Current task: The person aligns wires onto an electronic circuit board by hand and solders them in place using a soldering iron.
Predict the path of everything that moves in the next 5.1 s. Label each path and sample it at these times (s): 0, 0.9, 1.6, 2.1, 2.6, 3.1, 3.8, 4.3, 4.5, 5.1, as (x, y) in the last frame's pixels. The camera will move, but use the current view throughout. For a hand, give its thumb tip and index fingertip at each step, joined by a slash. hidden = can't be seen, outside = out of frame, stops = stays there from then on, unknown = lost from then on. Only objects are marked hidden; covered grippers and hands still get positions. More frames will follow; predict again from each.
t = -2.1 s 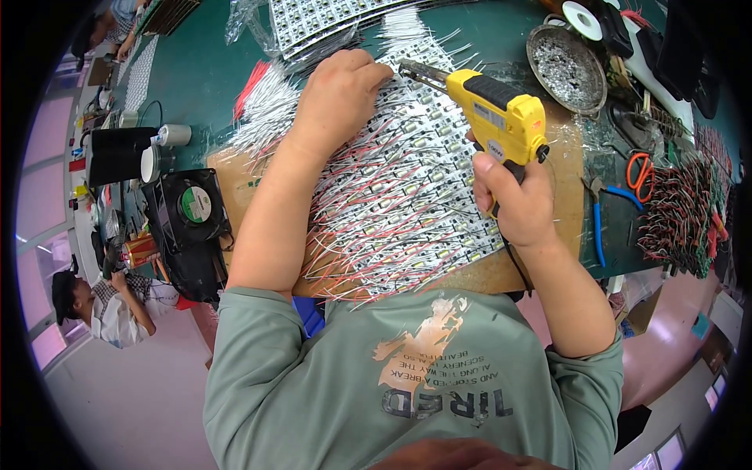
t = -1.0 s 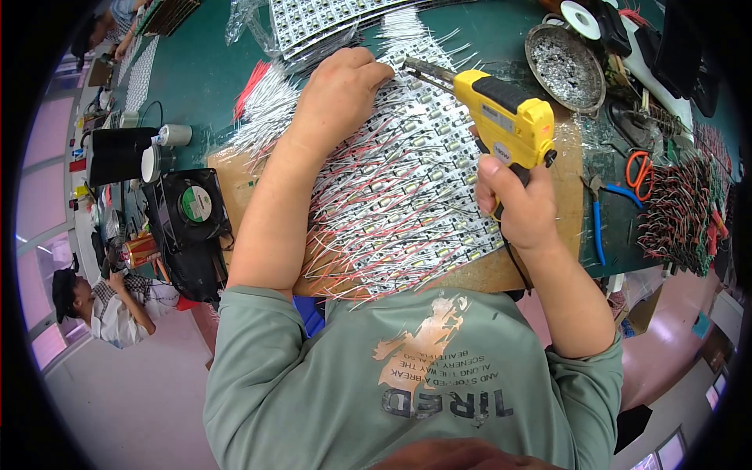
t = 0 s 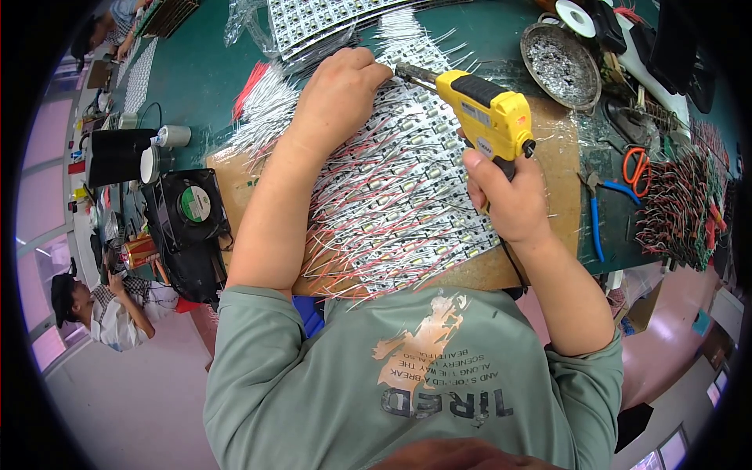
yellow soldering gun: (483, 112) (482, 112) (642, 145) (517, 134) (500, 138) (494, 133) (498, 135) (509, 142) (515, 153) (511, 154)
right hand: (466, 158)/(465, 151) (466, 158)/(466, 153) (616, 177)/(610, 146) (499, 200)/(486, 176) (479, 189)/(478, 182) (476, 180)/(473, 171) (479, 183)/(475, 173) (489, 190)/(483, 174) (493, 201)/(489, 180) (491, 202)/(486, 188)

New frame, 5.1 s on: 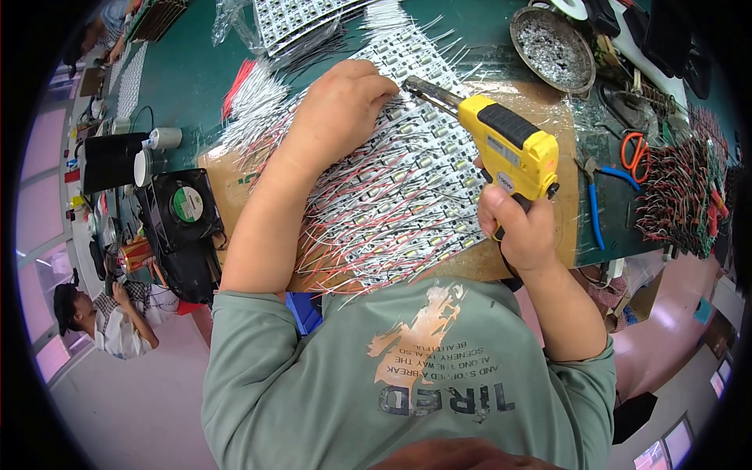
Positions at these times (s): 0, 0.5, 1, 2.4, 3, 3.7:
yellow soldering gun: (504, 140) (502, 139) (498, 143) (499, 143) (513, 146) (516, 167)
left hand: (387, 96)/(391, 89) (387, 95)/(389, 89) (386, 96)/(388, 90) (386, 94)/(391, 88) (387, 95)/(390, 88) (397, 113)/(403, 107)
right hand: (485, 190)/(480, 175) (482, 192)/(477, 173) (479, 198)/(477, 167) (479, 199)/(477, 168) (490, 201)/(489, 169) (495, 218)/(491, 191)

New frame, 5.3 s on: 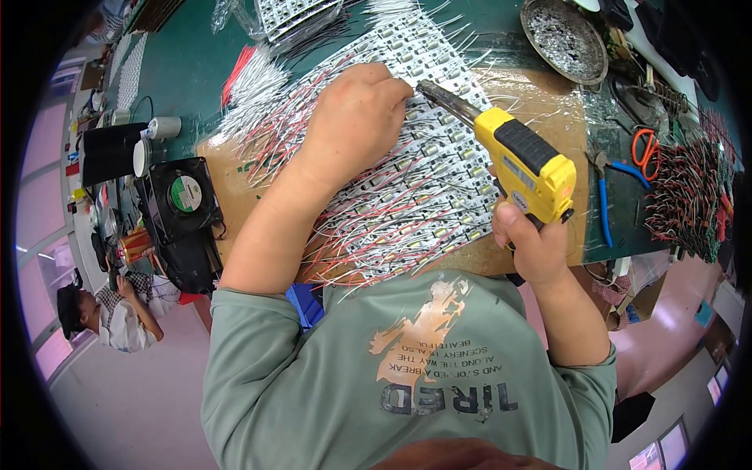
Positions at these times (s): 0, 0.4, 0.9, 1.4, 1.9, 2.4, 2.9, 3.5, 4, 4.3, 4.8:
yellow soldering gun: (518, 157) (517, 156) (538, 162) (542, 181) (536, 192) (534, 190) (532, 188) (530, 190) (534, 190) (550, 198) (542, 217)
right hand: (497, 209)/(493, 183) (495, 211)/(494, 181) (513, 216)/(511, 202) (514, 239)/(509, 223) (511, 241)/(515, 187) (511, 233)/(510, 198) (509, 231)/(511, 194) (506, 234)/(510, 200) (506, 235)/(513, 190) (521, 257)/(517, 219) (509, 270)/(516, 247)

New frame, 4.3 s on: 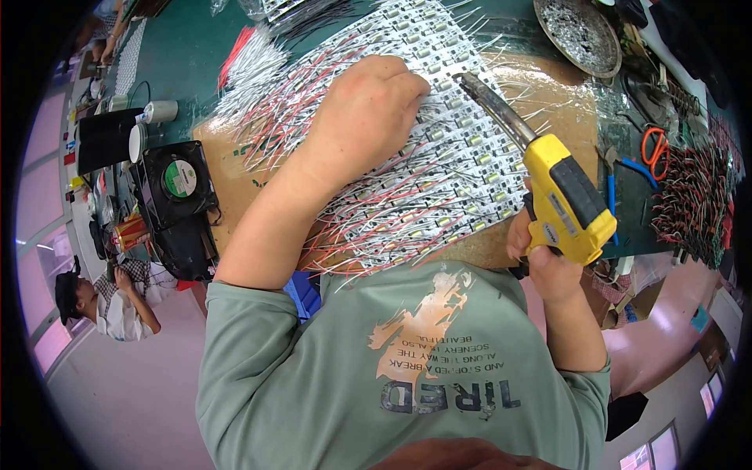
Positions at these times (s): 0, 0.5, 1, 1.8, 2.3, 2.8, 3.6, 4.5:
yellow soldering gun: (559, 192) (549, 210) (559, 208) (555, 203) (553, 205) (557, 206) (612, 191) (604, 185)
left hand: (416, 98)/(421, 91) (417, 98)/(422, 91) (424, 119)/(433, 111) (427, 115)/(433, 109) (426, 116)/(433, 110) (425, 116)/(434, 111) (403, 93)/(404, 80) (247, 69)/(242, 65)
right hand: (527, 251)/(524, 212) (513, 263)/(521, 240) (524, 257)/(526, 226) (524, 252)/(528, 212) (520, 252)/(526, 206) (526, 256)/(528, 199) (586, 236)/(577, 177) (578, 228)/(568, 172)

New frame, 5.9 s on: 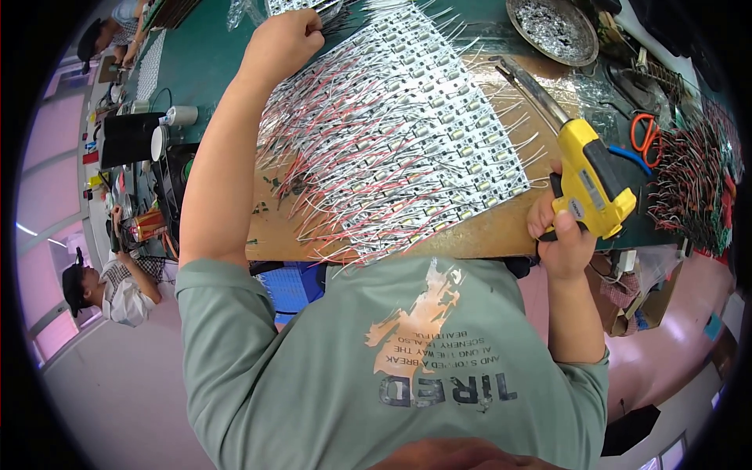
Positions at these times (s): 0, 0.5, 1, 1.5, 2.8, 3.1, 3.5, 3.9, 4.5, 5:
yellow soldering gun: (586, 170) (585, 169) (583, 168) (584, 169) (563, 241) (568, 244) (565, 242) (566, 241) (567, 238) (560, 204)
small bunch of thin wires: (324, 7) (319, 10) (322, 6) hidden hidden (447, 167) hidden hidden hidden (331, 10)
left hand: (315, 34)/(313, 26) (310, 36)/(317, 32) (291, 29)/(290, 30) (287, 56)/(291, 57) (412, 155)/(433, 140) (418, 164)/(438, 146) (419, 164)/(439, 146) unknown
right hand: (558, 209)/(552, 161) (559, 208)/(554, 159) (558, 206)/(553, 160) (557, 210)/(552, 160) (534, 289)/(532, 236) (536, 292)/(534, 239) (535, 289)/(530, 234) (537, 289)/(533, 234) (533, 288)/(530, 229) (532, 255)/(526, 199)

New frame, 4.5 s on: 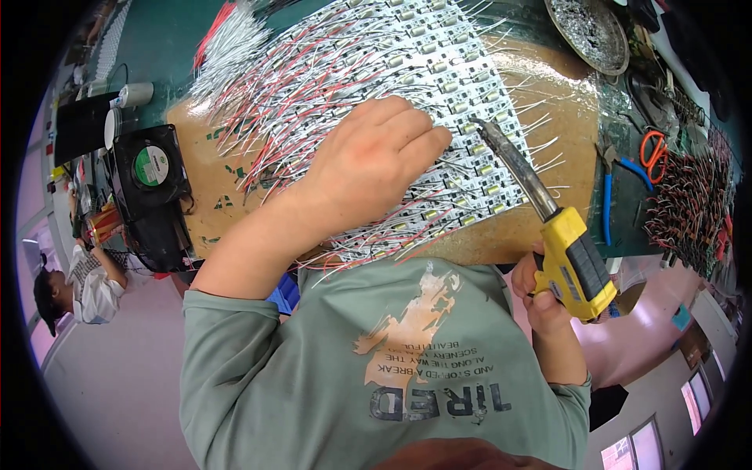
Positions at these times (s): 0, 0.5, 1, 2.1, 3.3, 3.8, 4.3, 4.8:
yellow soldering gun: (571, 254) (570, 219) (575, 216) (573, 217) (548, 202) (559, 209) (588, 212) (604, 170)
small bunch of thin wires: hidden outside hidden hidden hidden (438, 110) (478, 173) (514, 248)
left hand: (412, 154)/(443, 139) outside (228, 27)/(224, 25) (219, 33)/(216, 30) (400, 114)/(429, 97) (401, 114)/(431, 97) (400, 118)/(426, 104) (474, 238)/(502, 227)
right hand: (535, 304)/(530, 236) (537, 272)/(530, 205) (543, 267)/(536, 202) (543, 272)/(530, 202) (511, 252)/(517, 204) (523, 263)/(522, 196) (553, 265)/(548, 186) (569, 219)/(562, 134)

